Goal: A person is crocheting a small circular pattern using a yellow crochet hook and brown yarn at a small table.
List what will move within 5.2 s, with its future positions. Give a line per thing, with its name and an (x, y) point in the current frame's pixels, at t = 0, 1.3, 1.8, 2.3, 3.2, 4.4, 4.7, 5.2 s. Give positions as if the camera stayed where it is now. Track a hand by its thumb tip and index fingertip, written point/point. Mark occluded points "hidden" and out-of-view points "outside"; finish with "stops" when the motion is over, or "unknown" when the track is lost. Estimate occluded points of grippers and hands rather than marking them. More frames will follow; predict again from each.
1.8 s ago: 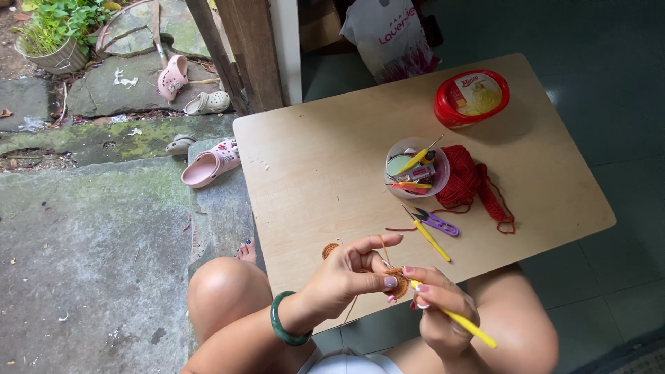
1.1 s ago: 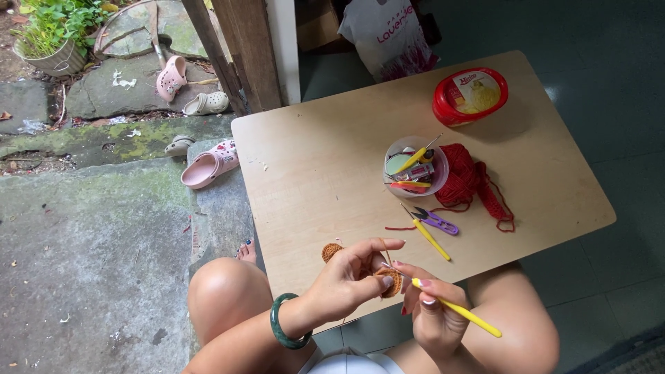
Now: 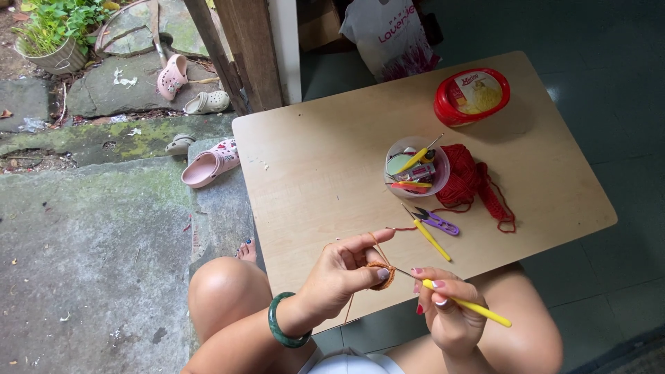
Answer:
yellow crochet hook: (464, 302) (449, 266) (464, 271) (467, 307) (436, 251) (375, 233) (349, 229) (351, 219)
brown crochet piece with working yarn: (381, 275) (401, 281) (392, 284) (388, 281) (387, 254) (347, 252) (334, 256) (328, 245)
left hand: (385, 272)/(394, 233) (394, 281)/(399, 248) (390, 269)/(398, 250) (387, 269)/(390, 249) (387, 248)/(394, 244) (348, 241)/(352, 239) (321, 241)/(325, 240) (321, 233)/(330, 231)
right hand: (438, 296)/(436, 291) (437, 269)/(429, 262) (446, 272)/(441, 272) (435, 294)/(437, 295) (418, 251)/(413, 243) (354, 254)/(351, 253) (355, 261)/(355, 261) (345, 257)/(345, 246)

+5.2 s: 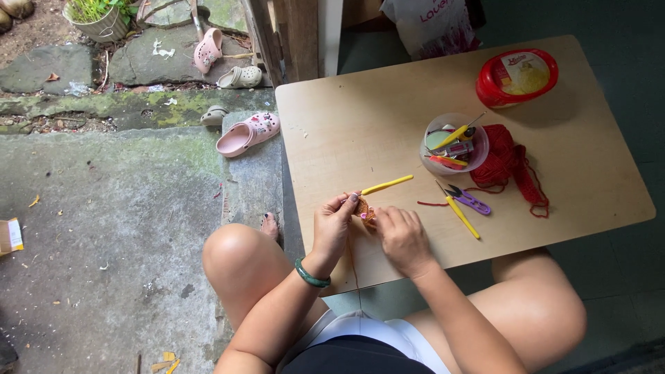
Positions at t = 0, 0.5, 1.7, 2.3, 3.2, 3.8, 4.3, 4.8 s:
yellow crochet hook: (384, 185) (380, 177) (405, 190) (401, 189) (399, 199) (378, 193) (381, 187) (375, 192)
brown crochet piece with working yarn: (361, 208) (358, 204) (372, 209) (370, 210) (365, 208) (339, 205) (350, 201) (345, 208)
small brown crocheted circle: (370, 219) (372, 211) (380, 210) (394, 219) (402, 217) stops
left hand: (355, 196)/(363, 195) (353, 190)/(361, 188) (371, 197)/(380, 194) (364, 196)/(376, 192) (361, 194)/(370, 190) (335, 189)/(345, 187) (347, 184)/(356, 179) (340, 192)/(348, 187)
right hand: (375, 221)/(376, 210) (374, 218)/(376, 210) (388, 208)/(390, 203) (408, 213)/(413, 202) (508, 253)/(508, 256) (383, 231)/(389, 229) (390, 277)/(395, 273) (399, 301)/(405, 295)

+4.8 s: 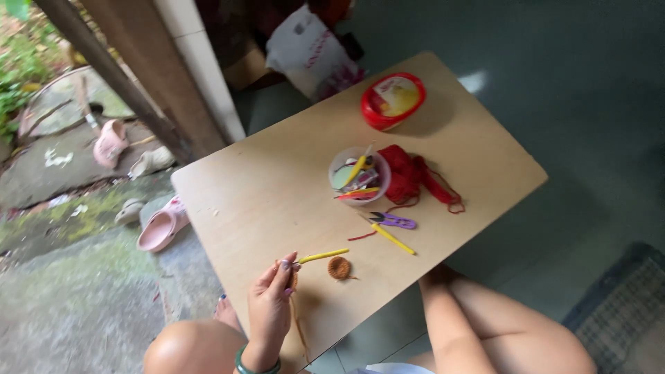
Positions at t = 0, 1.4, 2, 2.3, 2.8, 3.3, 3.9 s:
yellow crochet hook: (322, 256) (344, 248) (388, 271) (392, 273) (401, 288) (386, 306) (403, 285)
brown crochet piece with working yarn: (293, 279) (313, 267) (345, 281) (352, 285) (355, 281) (357, 273) (361, 280)
left hand: (285, 264)/(294, 255) (310, 252)/(317, 243) (347, 263)/(360, 255) (348, 273)/(363, 261) (360, 286)/(367, 243) (357, 279)/(359, 239) (352, 277)/(358, 245)
right hand: (380, 354)/(386, 345) outside/(398, 372) (400, 324)/(398, 280) (377, 272)/(377, 266) (381, 278)/(382, 272) (365, 285)/(368, 279) (390, 281)/(390, 273)

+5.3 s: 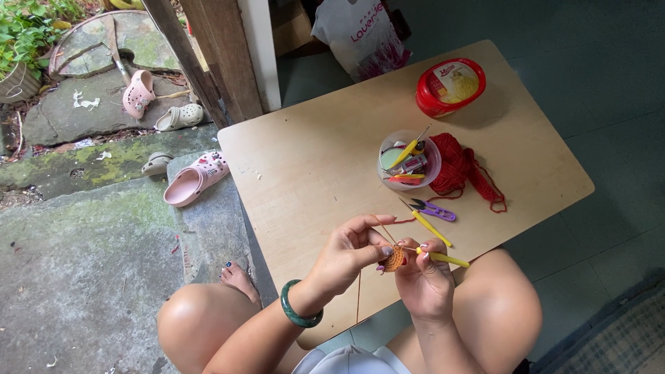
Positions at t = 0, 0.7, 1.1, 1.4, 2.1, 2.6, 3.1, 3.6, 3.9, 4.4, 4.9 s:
yellow crochet hook: (442, 258) (460, 291) (460, 299) (464, 299) (437, 311) (460, 273) (447, 266) (441, 258) (444, 258) (440, 256) (473, 283)
brown crochet piece with working yarn: (394, 259) (386, 259) (393, 255) (397, 254) (397, 249) (406, 258) (411, 259) (411, 268) (411, 268) (407, 268) (397, 271)
left hand: (389, 249)/(394, 221) (384, 248)/(387, 224) (392, 246)/(391, 223) (395, 247)/(393, 222) (396, 247)/(391, 226) (401, 251)/(396, 223) (406, 258)/(397, 221) (406, 263)/(405, 228) (405, 264)/(405, 227) (401, 267)/(407, 231) (396, 263)/(402, 230)
right hand: (424, 254)/(424, 250) (422, 274)/(420, 278) (423, 272)/(421, 273) (426, 271)/(425, 272) (416, 272)/(410, 271) (431, 263)/(433, 260) (428, 263)/(433, 259) (434, 260)/(435, 257) (435, 262)/(436, 256) (431, 259)/(430, 255) (438, 273)/(438, 280)

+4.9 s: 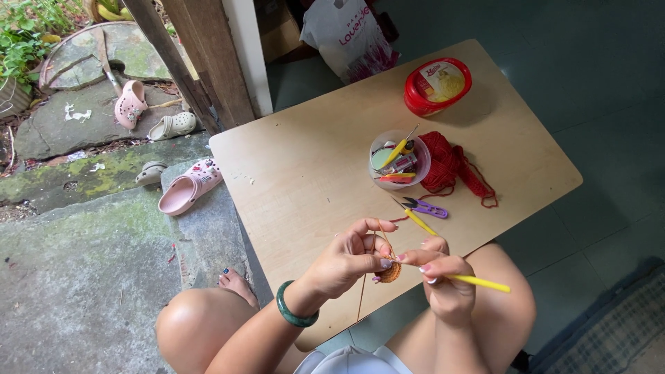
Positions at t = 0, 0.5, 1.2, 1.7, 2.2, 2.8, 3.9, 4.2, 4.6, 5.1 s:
yellow crochet hook: (462, 278) (464, 298) (457, 306) (439, 314) (450, 312) (450, 301) (445, 316) (456, 292) (460, 289) (462, 270)
brown crochet piece with working yarn: (389, 270) (390, 262) (393, 256) (403, 257) (402, 263) (390, 252) (413, 274) (396, 266) (384, 258) (391, 263)
left hand: (387, 262)/(393, 229) (389, 255)/(384, 225) (392, 256)/(385, 229) (401, 259)/(387, 224) (397, 263)/(395, 221) (389, 249)/(382, 214) (410, 278)/(405, 237) (397, 262)/(389, 222) (390, 258)/(384, 216) (395, 264)/(392, 226)
right hand: (429, 270)/(428, 277) (426, 272)/(420, 281) (426, 280)/(418, 279) (415, 278)/(414, 275) (424, 277)/(416, 278) (419, 272)/(414, 264) (425, 285)/(417, 285) (424, 278)/(423, 274) (427, 277)/(427, 275) (440, 271)/(440, 263)

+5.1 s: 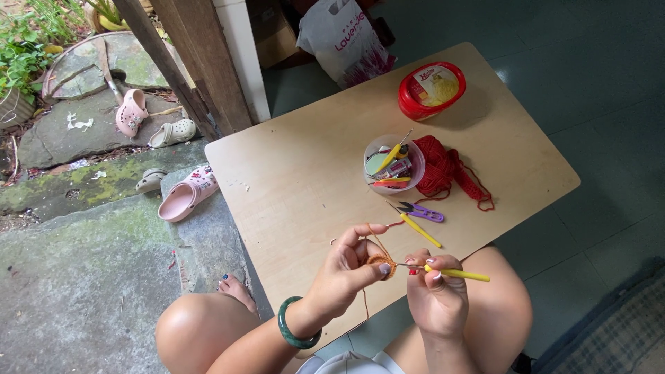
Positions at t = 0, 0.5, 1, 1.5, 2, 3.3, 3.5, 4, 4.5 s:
yellow crochet hook: (454, 273) (450, 280) (460, 281) (461, 296) (452, 310) (452, 312) (455, 310) (449, 308) (443, 292)
brown crochet piece with working yarn: (382, 267) (399, 276) (395, 275) (384, 275) (386, 270) (395, 275) (388, 271) (378, 268) (390, 271)
left hand: (387, 268)/(384, 230) (395, 275)/(387, 230) (390, 268)/(382, 222) (381, 262)/(368, 222) (381, 258)/(369, 222) (388, 273)/(371, 213) (383, 265)/(364, 208) (374, 257)/(362, 212) (388, 265)/(374, 220)
right hand: (432, 275)/(432, 267) (424, 275)/(425, 269) (428, 276)/(427, 271) (426, 286)/(422, 284) (419, 287)/(414, 287) (421, 286)/(417, 286) (420, 288)/(417, 285) (415, 284)/(409, 281) (409, 277)/(410, 270)

